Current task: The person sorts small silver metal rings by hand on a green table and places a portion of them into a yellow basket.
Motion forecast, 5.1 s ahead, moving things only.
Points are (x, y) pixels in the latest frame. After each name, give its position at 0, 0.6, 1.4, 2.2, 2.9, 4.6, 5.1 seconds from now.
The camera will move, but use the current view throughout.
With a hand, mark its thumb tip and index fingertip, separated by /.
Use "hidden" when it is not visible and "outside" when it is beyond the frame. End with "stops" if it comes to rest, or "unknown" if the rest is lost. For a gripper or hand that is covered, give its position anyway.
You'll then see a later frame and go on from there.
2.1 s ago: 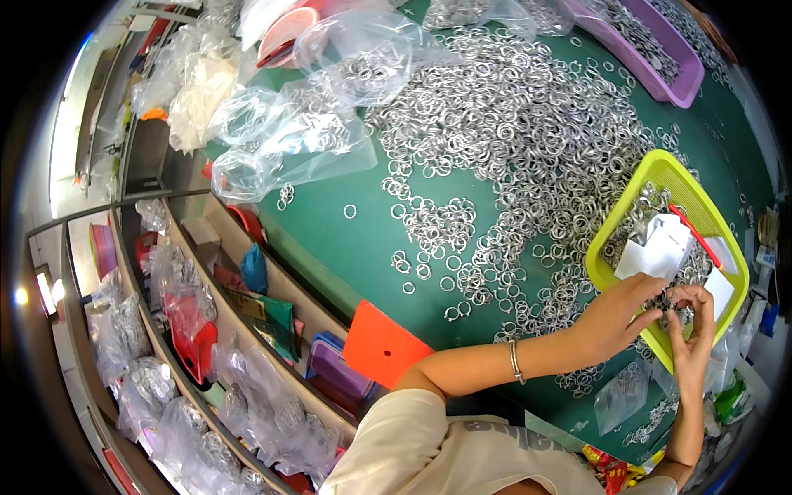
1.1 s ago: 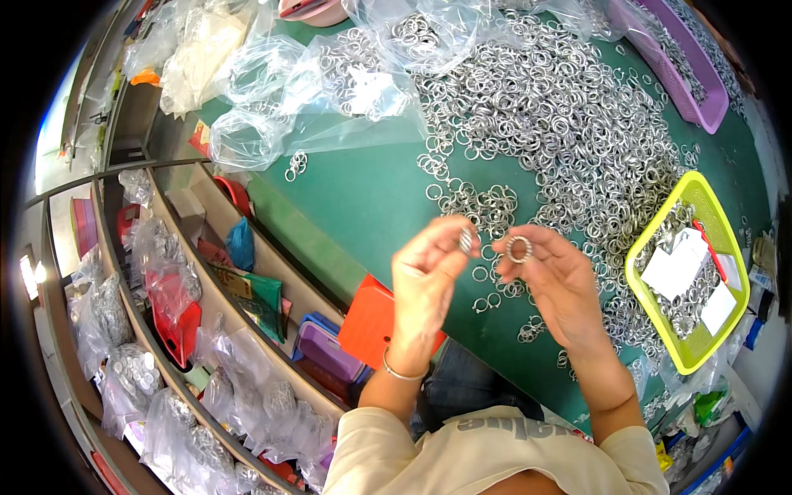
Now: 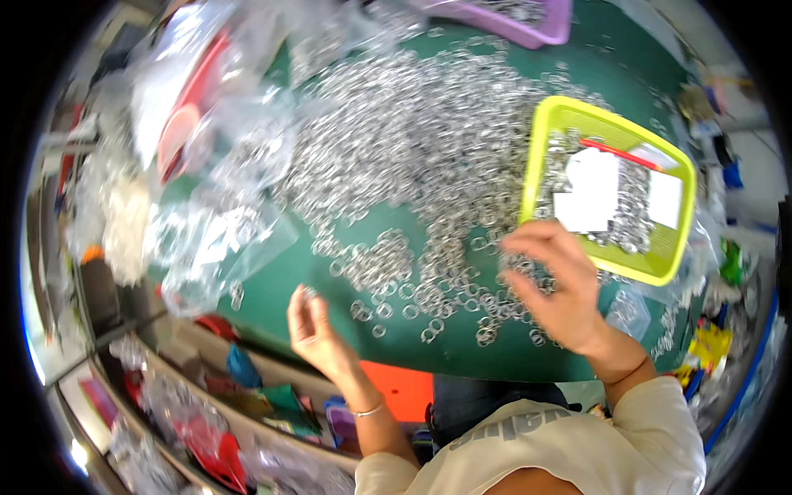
red pencil: (620, 153) (620, 153) (627, 158) (601, 171) (614, 172) (609, 207) (609, 207)
stack of white paper slips: (588, 193) (583, 215) (611, 222) (576, 226) stops
silver ring: (308, 293) (284, 269) (292, 262) stops
patterned silver ring: (507, 259) (581, 210) hidden hidden hidden hidden hidden
left hand: (315, 298)/(300, 285) (301, 270)/(282, 265) (525, 222)/(511, 180) (522, 222)/(506, 184) stops
right hand: (514, 271)/(512, 240) (586, 220)/(584, 177) (604, 219)/(612, 169) (608, 177)/(606, 155) (630, 190)/(631, 183) (622, 181)/(621, 176) (623, 177)/(623, 168)

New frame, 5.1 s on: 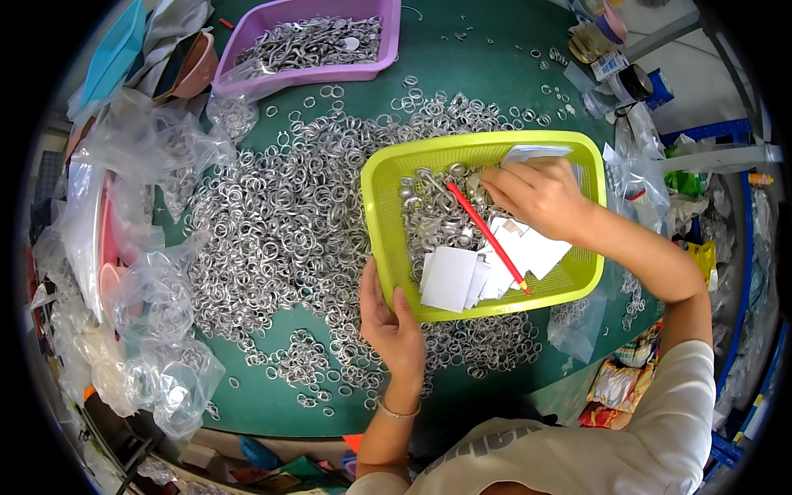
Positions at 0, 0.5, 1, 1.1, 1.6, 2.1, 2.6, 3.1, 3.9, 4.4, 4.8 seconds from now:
yellow plastic basket: (484, 224) (485, 223) (485, 224) (485, 224) (486, 227) (489, 223) (486, 223) (487, 222) (487, 222) (486, 224) (500, 211)
red pencil: (488, 236) (487, 230) (505, 174) (504, 173) (529, 182) (529, 182) (529, 182) (529, 182) (529, 182) (501, 169) (535, 43)
right hand: (501, 191)/(496, 183) (491, 251)/(466, 226) (549, 203)/(520, 176) (548, 200)/(521, 172) (589, 212)/(607, 163) (581, 218)/(585, 193) (476, 234)/(455, 221) (467, 233)/(459, 225) (476, 219)/(465, 204) (489, 177)/(487, 171) (603, 206)/(621, 157)

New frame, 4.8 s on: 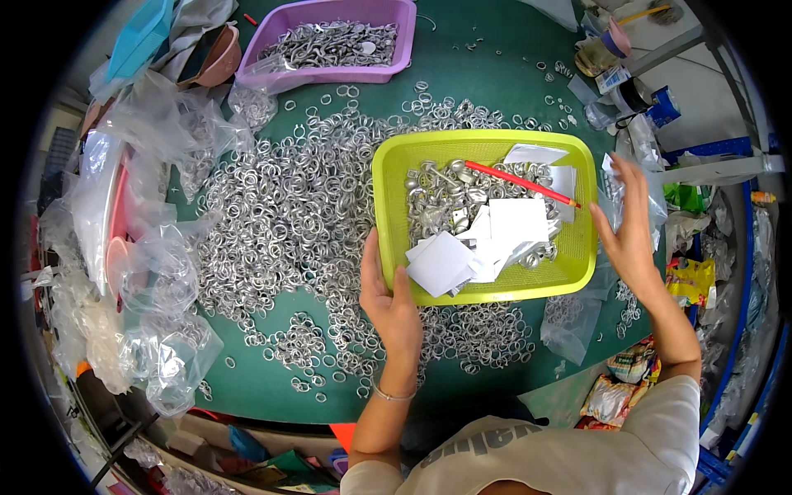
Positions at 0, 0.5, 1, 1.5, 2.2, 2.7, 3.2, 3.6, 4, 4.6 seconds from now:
yellow plastic basket: (495, 204) (512, 189) (526, 54) (514, 62) (521, 49) (520, 55) stops
right hand: (596, 206)/(612, 160) (587, 225)/(577, 220) (592, 97)/(589, 101) (567, 90)/(564, 92) (527, 112)/(522, 79) (527, 94)/(510, 78) (450, 150)/(445, 121) (376, 343)/(346, 309) (369, 355)/(345, 326) (372, 378)/(359, 368)

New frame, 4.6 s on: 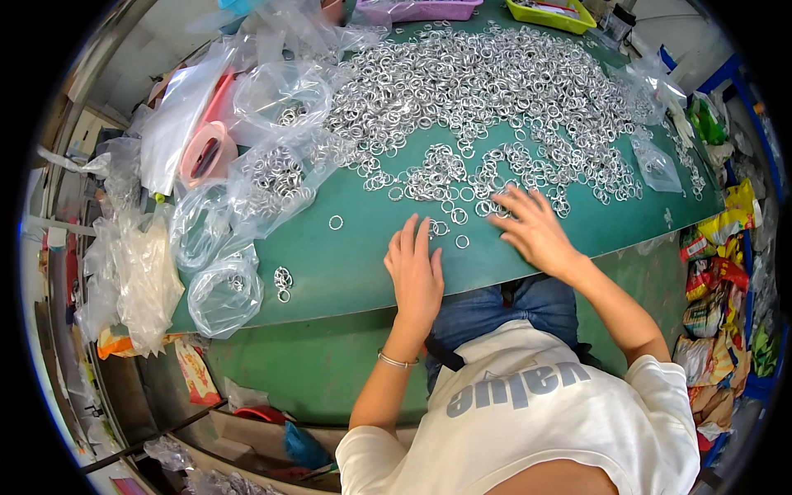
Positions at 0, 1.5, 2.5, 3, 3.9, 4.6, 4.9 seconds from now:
pair of knobbed silver rings: hidden (414, 252) (372, 233) (370, 220) stops
clump of silver rings: (436, 173) (436, 173) (436, 173) (436, 173) (436, 173) (393, 167) (384, 160)
clump of silver rings: hidden hidden hidden hidden (444, 167) (492, 147) (512, 138)
left hand: (434, 251)/(429, 224) (404, 262)/(402, 257) (371, 247)/(365, 234) (458, 267)/(453, 236) (471, 280)/(485, 249) (386, 162)/(383, 145) (378, 164)/(372, 139)
right hand: (510, 234)/(496, 217) (456, 237)/(455, 228) (438, 243)/(421, 229) (472, 240)/(463, 228) (534, 191)/(530, 174) (486, 128)/(479, 128) (502, 123)/(494, 110)

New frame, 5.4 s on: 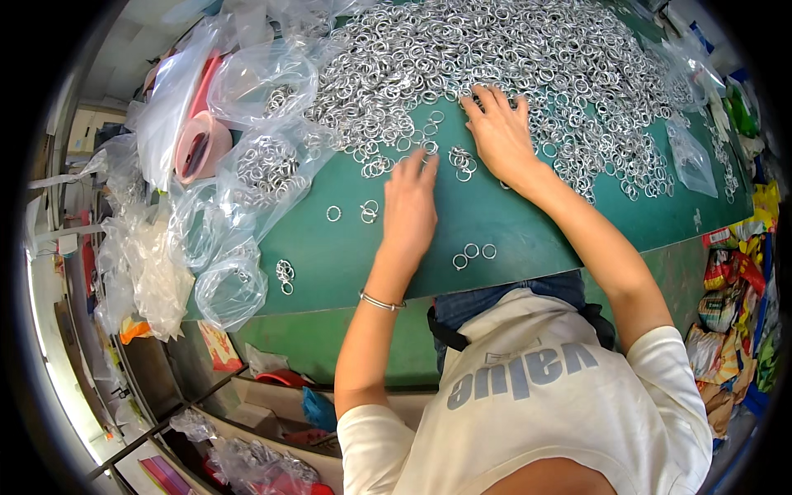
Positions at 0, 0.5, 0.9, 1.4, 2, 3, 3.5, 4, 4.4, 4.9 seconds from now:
tangled silver rings: (462, 162) (426, 182) (467, 157) (462, 194) (459, 209) (468, 225) (471, 239) (469, 252) (468, 258) (475, 280)
left hand: (420, 182)/(427, 158) (423, 231)/(419, 210) (446, 240)/(442, 217) (459, 218)/(438, 189) (445, 210)/(452, 202) (448, 228)/(458, 227) (461, 240)/(469, 233) (458, 249)/(471, 264) (453, 255)/(468, 272) (465, 269)/(471, 287)
right hand: (471, 126)/(463, 100) (437, 188)/(426, 174) (465, 148)/(465, 148) (461, 189)/(458, 198) (466, 210)/(461, 202) (478, 224)/(481, 219) (476, 230)/(476, 234) (476, 249)/(477, 248) (476, 260)/(479, 254) (477, 282)/(489, 275)

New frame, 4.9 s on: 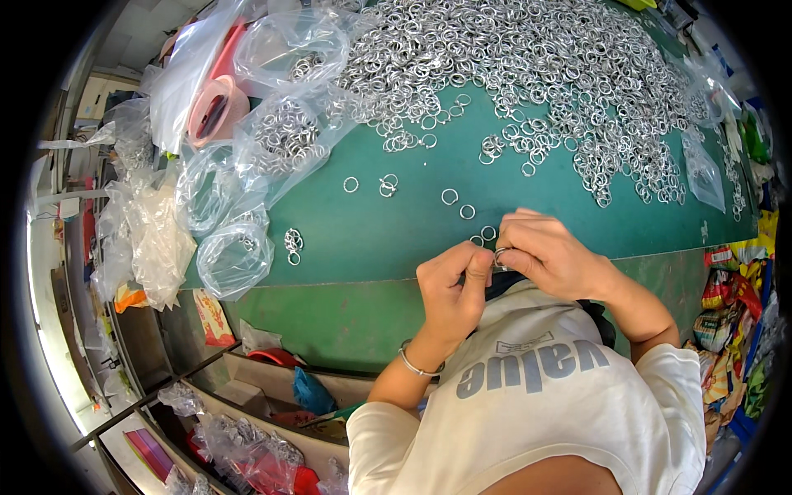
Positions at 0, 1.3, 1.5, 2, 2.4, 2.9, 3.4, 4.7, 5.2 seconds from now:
tangled silver rings: (497, 257) (514, 253) (520, 286) (414, 197) (406, 188) stops
linked silver rings: hidden hidden hidden hidden hidden hidden (536, 173) (453, 173) (440, 200)
left hand: (488, 246)/(490, 267) (504, 257)/(503, 261) (509, 271)/(508, 281) (412, 191)/(408, 189) (434, 203)/(436, 185) (511, 249)/(514, 219) (515, 243)/(524, 226) (418, 210)/(408, 190) (432, 210)/(435, 203)
right hand: (497, 262)/(509, 256) (514, 261)/(537, 258) (517, 292)/(534, 287) (502, 217)/(513, 207) (498, 208)/(496, 190) (512, 208)/(499, 186) (567, 131)/(565, 121) (457, 163)/(458, 169) (446, 192)/(446, 194)

